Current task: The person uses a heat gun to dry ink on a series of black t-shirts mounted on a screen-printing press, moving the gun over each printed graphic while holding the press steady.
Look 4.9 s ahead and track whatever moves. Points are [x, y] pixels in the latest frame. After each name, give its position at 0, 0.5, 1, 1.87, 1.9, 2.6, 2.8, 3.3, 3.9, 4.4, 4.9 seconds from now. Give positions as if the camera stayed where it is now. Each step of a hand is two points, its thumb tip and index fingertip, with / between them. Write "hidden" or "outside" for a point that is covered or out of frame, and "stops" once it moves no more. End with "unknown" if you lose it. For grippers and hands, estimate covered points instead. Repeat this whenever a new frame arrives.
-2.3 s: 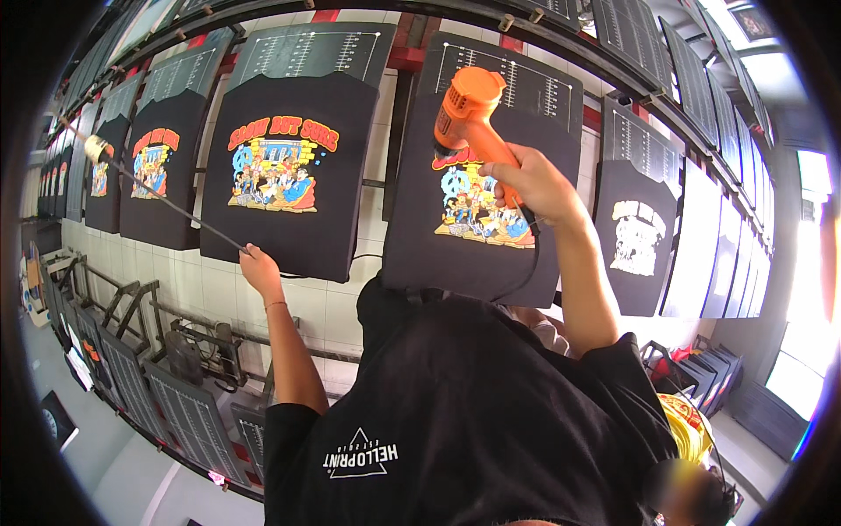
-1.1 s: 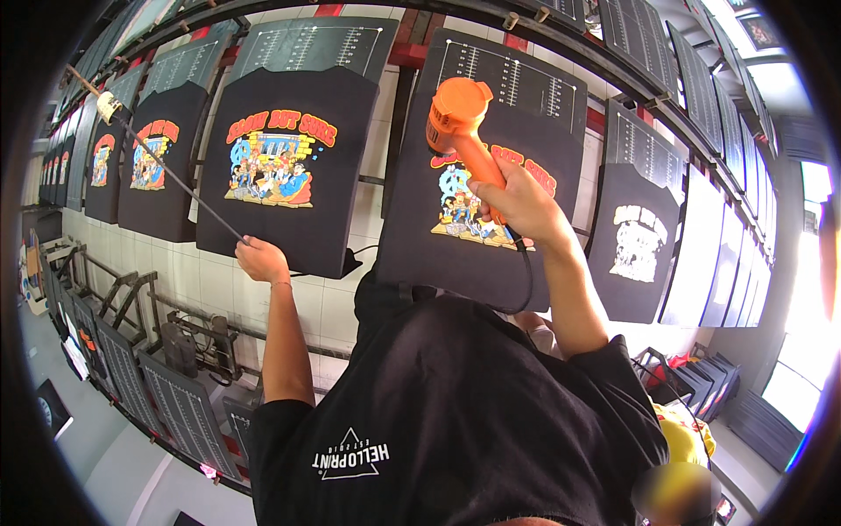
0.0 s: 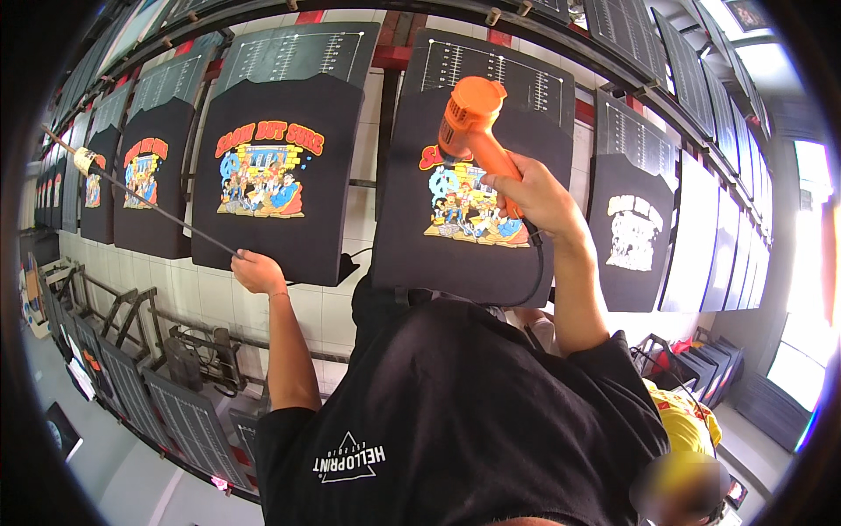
orange heat gun: [477, 131] [490, 135] [509, 134] [532, 140] [534, 142] [555, 148] [563, 149] [573, 163] [587, 167] [587, 176] [595, 191]
black power cord with plug: [217, 243] [217, 241] [217, 243] [217, 244] [217, 244] [216, 248] [214, 251] [210, 254] [210, 252] [203, 256] [203, 256]
left hand: [238, 250]/[242, 257] [239, 250]/[243, 257] [238, 251]/[241, 258] [238, 251]/[239, 258] [238, 251]/[239, 258] [238, 254]/[239, 264] [238, 255]/[239, 266] [236, 257]/[236, 270] [237, 256]/[236, 270] [234, 262]/[230, 272] [234, 264]/[228, 275]
right hand: [489, 178]/[490, 176] [497, 178]/[499, 174] [513, 178]/[513, 176] [535, 183]/[532, 180] [538, 185]/[534, 183] [558, 185]/[554, 181] [560, 188]/[557, 184] [573, 198]/[569, 188] [579, 204]/[577, 194] [581, 208]/[580, 199] [585, 219]/[581, 214]

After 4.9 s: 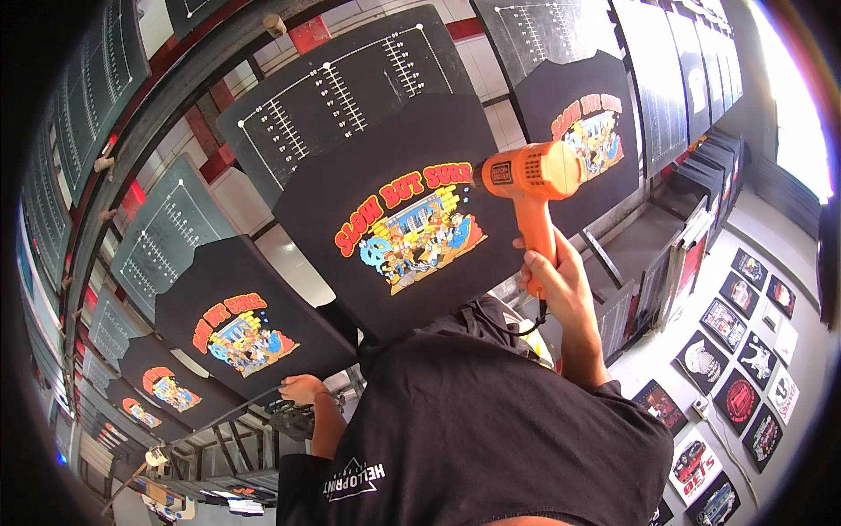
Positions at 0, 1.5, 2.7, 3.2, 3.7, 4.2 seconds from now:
orange heat gun: [531, 192] [410, 226] [585, 226] [658, 177] [674, 143] [618, 133]
black power cord with plug: [260, 396] [263, 391] [261, 394] [443, 427] [538, 287] [434, 298]
left hand: [281, 381]/[284, 386] [282, 378]/[289, 382] [279, 381]/[276, 378] [455, 396]/[459, 387] [582, 267]/[574, 268] [457, 278]/[465, 274]
right hand: [529, 255]/[524, 227] [429, 297]/[425, 242] [587, 274]/[578, 240] [655, 214]/[646, 202] [683, 170]/[663, 156] [630, 163]/[621, 152]

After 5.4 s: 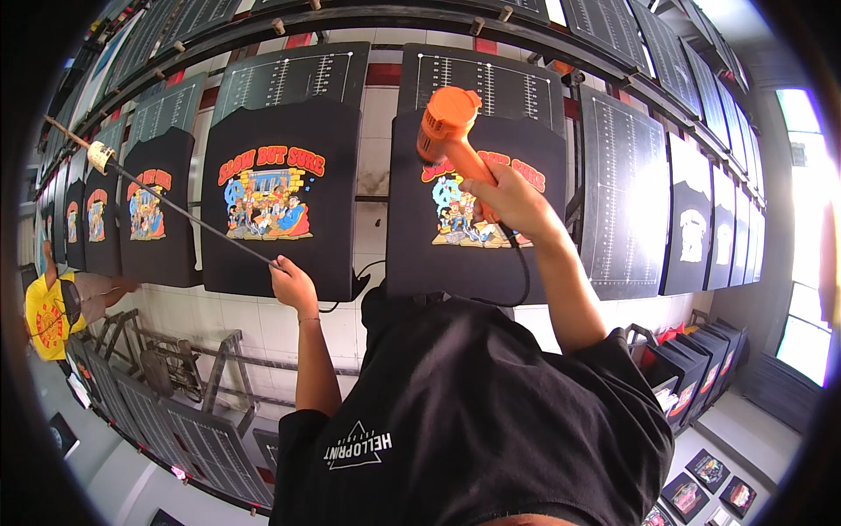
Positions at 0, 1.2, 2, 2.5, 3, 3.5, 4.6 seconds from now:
orange heat gun: [453, 138] [471, 140] [497, 140] [510, 140] [525, 140] [535, 145] [561, 158]
right hand: [466, 182]/[471, 185] [483, 181]/[485, 184] [507, 178]/[507, 182] [519, 176]/[517, 180] [531, 181]/[527, 182] [538, 188]/[533, 186] [561, 197]/[555, 194]

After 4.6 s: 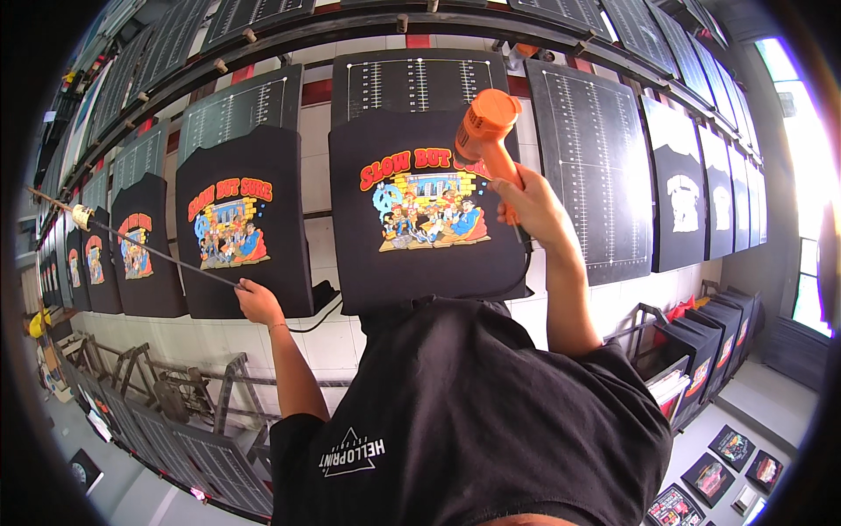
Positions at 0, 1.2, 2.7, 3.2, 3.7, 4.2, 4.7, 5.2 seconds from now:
orange heat gun: [490, 141] [516, 154] [403, 137] [443, 159] [696, 270] [737, 275] [738, 212] [710, 174]
black power cord with plug: [218, 279] [218, 279] [220, 278] [269, 326] [669, 307] [735, 277] [702, 248] [623, 239]
left hand: [241, 278]/[245, 285] [241, 278]/[242, 284] [240, 277]/[247, 284] [327, 332]/[339, 343] [670, 323]/[645, 315] [733, 290]/[714, 290] [713, 266]/[699, 272] [632, 237]/[627, 240]
right hand: [494, 183]/[493, 181] [518, 194]/[516, 194] [411, 191]/[418, 190] [445, 219]/[436, 198] [681, 305]/[682, 275] [725, 300]/[725, 279] [737, 241]/[731, 241] [714, 198]/[710, 201]

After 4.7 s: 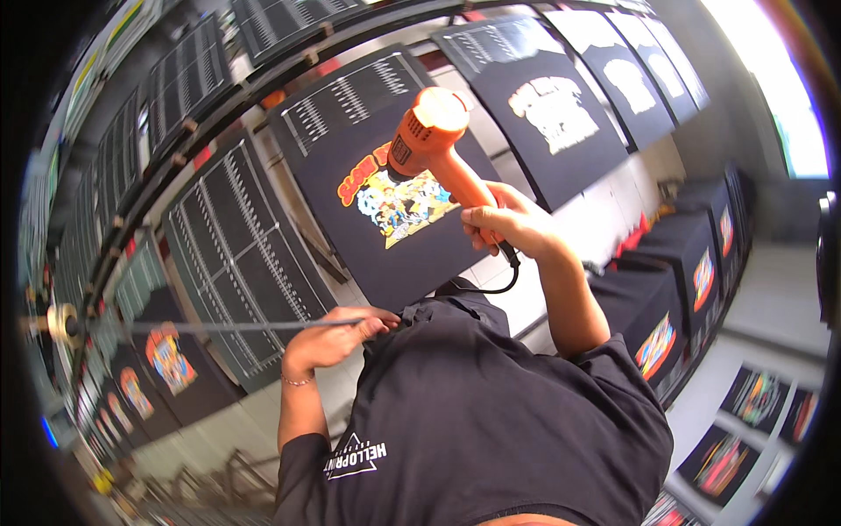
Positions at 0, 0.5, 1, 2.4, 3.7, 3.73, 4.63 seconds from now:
orange heat gun: [438, 149] [333, 144] [329, 165] [340, 157] [367, 130] [366, 131] [390, 118]
black power cord with plug: [296, 325] [261, 333] [262, 306] [262, 302] [266, 304] [266, 305] [271, 310]
left hand: [381, 320]/[393, 323] [284, 317]/[299, 313] [286, 296]/[295, 297] [285, 290]/[295, 290] [284, 291]/[296, 291] [284, 291]/[296, 291] [295, 298]/[312, 303]
right hand: [464, 214]/[464, 216] [374, 169]/[386, 172] [369, 187]/[383, 187] [379, 181]/[391, 181] [404, 160]/[410, 162] [405, 159]/[411, 162] [424, 152]/[428, 155]

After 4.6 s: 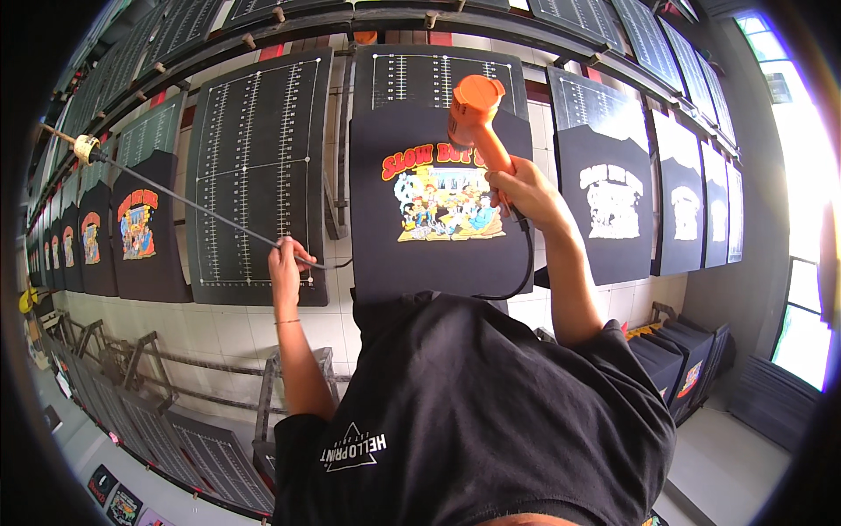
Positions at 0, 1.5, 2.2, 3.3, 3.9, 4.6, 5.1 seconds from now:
orange heat gun: [478, 126] [517, 135] [531, 142] [544, 158] [506, 133] [612, 196] [673, 181]
black power cord with plug: [258, 237] [305, 257] [306, 258] [309, 257] [309, 260] [285, 275] [538, 293]
left hand: [286, 238]/[300, 251] [345, 263]/[342, 259] [345, 262]/[345, 263] [344, 262]/[346, 264] [344, 262]/[347, 266] [317, 280]/[313, 275] [557, 275]/[554, 255]
right hand: [491, 177]/[492, 181] [529, 186]/[527, 191] [540, 190]/[541, 196] [554, 208]/[551, 211] [517, 183]/[516, 188] [625, 248]/[618, 242] [687, 216]/[680, 217]

